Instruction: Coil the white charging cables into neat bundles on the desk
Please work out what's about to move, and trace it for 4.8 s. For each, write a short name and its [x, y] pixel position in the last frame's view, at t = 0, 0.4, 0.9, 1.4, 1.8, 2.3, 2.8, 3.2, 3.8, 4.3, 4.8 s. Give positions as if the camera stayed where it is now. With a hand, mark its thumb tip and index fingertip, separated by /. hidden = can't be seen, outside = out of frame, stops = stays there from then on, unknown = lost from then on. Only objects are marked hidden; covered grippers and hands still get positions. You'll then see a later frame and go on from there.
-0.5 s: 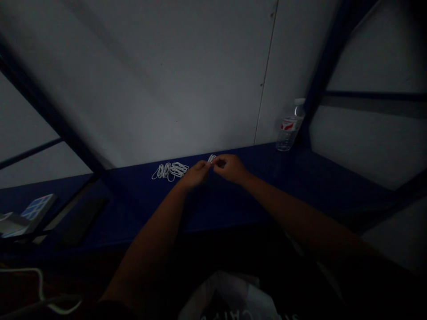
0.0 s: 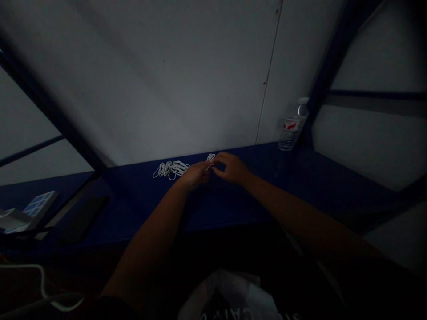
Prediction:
white charging cable: [210, 161] [209, 159] [213, 161] [212, 165] [214, 167] [212, 168] [211, 167] [212, 168] [214, 162] [252, 149] [254, 153]
right hand: [214, 169]/[210, 166] [212, 165]/[211, 166] [214, 164]/[214, 165] [214, 167]/[214, 169] [214, 165]/[216, 167] [214, 164]/[215, 164] [216, 167]/[212, 166] [215, 167]/[212, 167] [216, 164]/[216, 165] [255, 146]/[256, 148] [254, 148]/[254, 143]

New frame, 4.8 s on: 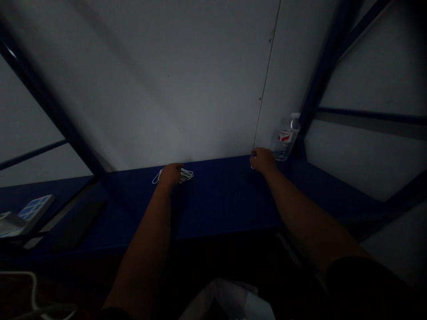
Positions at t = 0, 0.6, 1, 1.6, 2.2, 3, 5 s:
white charging cable: [185, 173] [218, 183] [218, 184] [215, 176] [217, 174] [211, 177] [223, 170]
left hand: [183, 171]/[186, 168] [201, 179]/[205, 175] [214, 188]/[211, 183] [210, 170]/[208, 174] [215, 176]/[212, 167] [207, 173]/[205, 173] [162, 158]/[160, 154]
right hand: [251, 157]/[252, 152] [221, 179]/[219, 179] [221, 184]/[220, 182] [218, 175]/[218, 169] [220, 166]/[218, 163] [219, 166]/[220, 169] unknown

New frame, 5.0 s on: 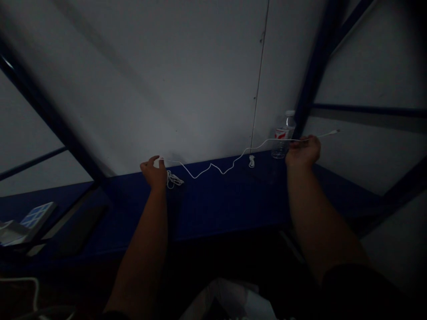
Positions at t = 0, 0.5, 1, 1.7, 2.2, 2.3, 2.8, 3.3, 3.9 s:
white charging cable: [221, 171] [213, 170] [208, 171] [210, 173] [211, 176] [211, 175] [212, 174] [210, 174] [208, 184]
left hand: [160, 161]/[158, 158] [173, 157]/[175, 160] [195, 165]/[195, 167] [209, 174]/[208, 174] [212, 176]/[210, 177] [211, 175]/[209, 177] [216, 174]/[210, 179] [212, 169]/[210, 175] [192, 157]/[194, 152]

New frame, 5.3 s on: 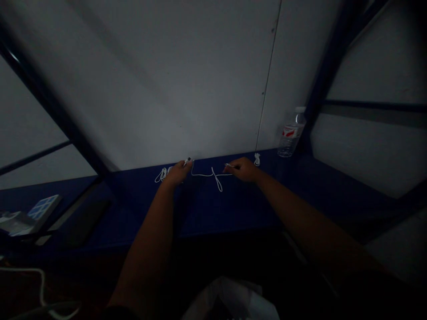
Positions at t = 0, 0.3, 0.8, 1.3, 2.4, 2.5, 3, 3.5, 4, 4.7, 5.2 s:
white charging cable: [216, 177] [216, 175] [219, 175] [220, 172] [203, 176] [205, 179] [211, 180] [212, 181] [211, 178] [214, 189] [219, 177]
left hand: [193, 162]/[192, 164] [200, 168]/[195, 170] [204, 176]/[199, 175] [208, 180]/[210, 171] [199, 161]/[209, 168] [206, 165]/[211, 171] [217, 182]/[220, 179] [214, 166]/[221, 179] [207, 160]/[218, 172] [218, 174]/[225, 179] [226, 189]/[221, 188]

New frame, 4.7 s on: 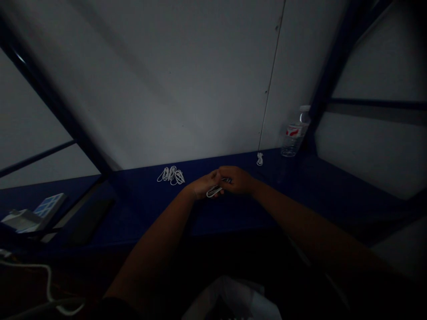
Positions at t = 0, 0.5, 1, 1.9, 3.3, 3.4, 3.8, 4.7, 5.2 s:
white charging cable: [216, 188] [221, 177] [217, 168] [222, 175] [215, 168] [215, 169] [216, 173] [223, 179] [221, 178]
left hand: [220, 173]/[227, 178] [228, 189]/[224, 188] [225, 169]/[227, 172] [228, 181]/[227, 182] [216, 169]/[217, 175] [216, 170]/[217, 176] [219, 174]/[220, 179] [223, 181]/[221, 190] [221, 179]/[220, 186]
right hand: [217, 183]/[212, 182] [218, 173]/[219, 174] [222, 161]/[225, 170] [216, 168]/[223, 174] unknown

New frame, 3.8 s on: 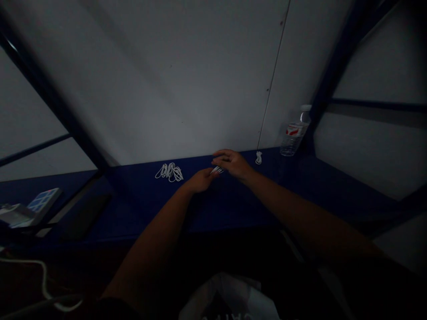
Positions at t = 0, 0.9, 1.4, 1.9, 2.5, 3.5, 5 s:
white charging cable: [216, 171] [222, 177] [220, 176] [216, 167] [214, 168] [215, 173] [210, 176]
left hand: [218, 172]/[219, 177] [223, 180]/[220, 188] [220, 177]/[219, 184] [216, 167]/[213, 175] [213, 166]/[212, 175] [220, 169]/[220, 176] [215, 170]/[215, 180]
right hand: [214, 163]/[213, 157] [222, 187]/[212, 177] [219, 184]/[211, 172] [216, 178]/[213, 165] [216, 173]/[213, 171] [219, 177]/[222, 178] [217, 173]/[216, 173]

